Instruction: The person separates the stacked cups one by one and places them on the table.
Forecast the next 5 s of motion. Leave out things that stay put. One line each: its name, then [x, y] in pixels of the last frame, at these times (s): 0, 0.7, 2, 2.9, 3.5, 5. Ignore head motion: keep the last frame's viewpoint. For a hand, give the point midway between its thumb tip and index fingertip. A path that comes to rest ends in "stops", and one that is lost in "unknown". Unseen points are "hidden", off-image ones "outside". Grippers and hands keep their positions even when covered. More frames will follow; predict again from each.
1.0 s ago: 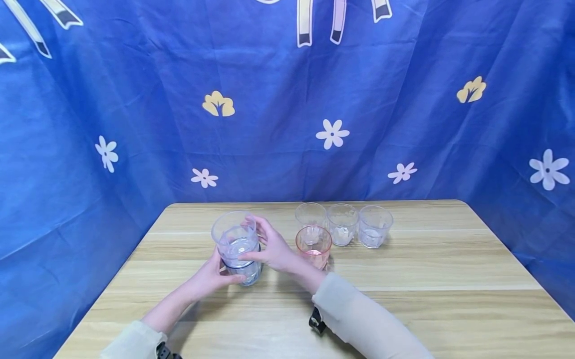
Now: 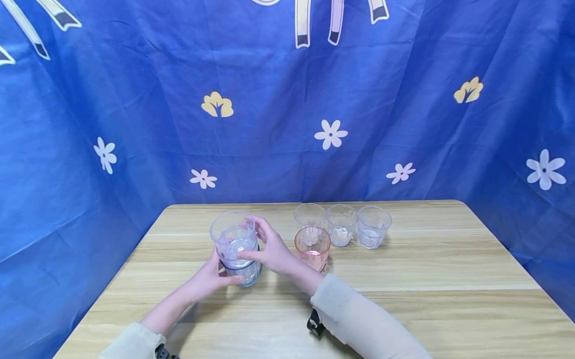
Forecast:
clear faceted plastic cup: [234, 238] [247, 213] [349, 224] [352, 251] stops
right hand: [226, 236] [240, 214] [341, 228] [345, 250] [340, 253] [253, 226]

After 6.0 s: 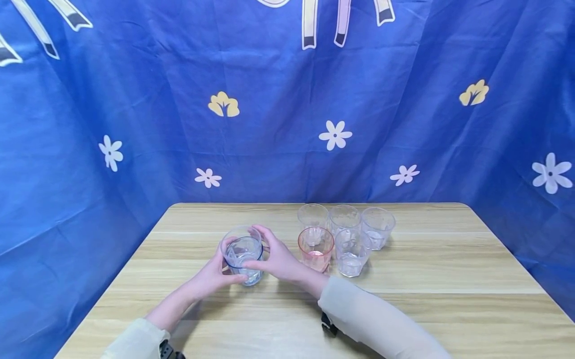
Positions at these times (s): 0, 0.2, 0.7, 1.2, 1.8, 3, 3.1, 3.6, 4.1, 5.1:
clear faceted plastic cup: [243, 250] [243, 250] [243, 250] [241, 248] [251, 227] [378, 227] [388, 228] [406, 245] [394, 257] [390, 260]
right hand: [232, 244] [231, 244] [230, 244] [229, 243] [242, 221] [374, 226] [385, 228] [399, 242] [384, 251] [382, 253]

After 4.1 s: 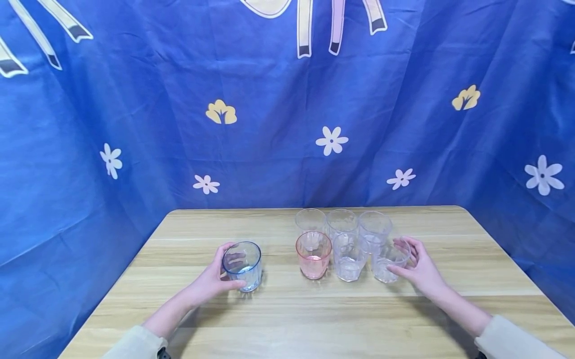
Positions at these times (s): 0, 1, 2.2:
blue-tinted plastic cup: [243, 266] [246, 265] [314, 292]
left hand: [225, 264] [229, 263] [299, 291]

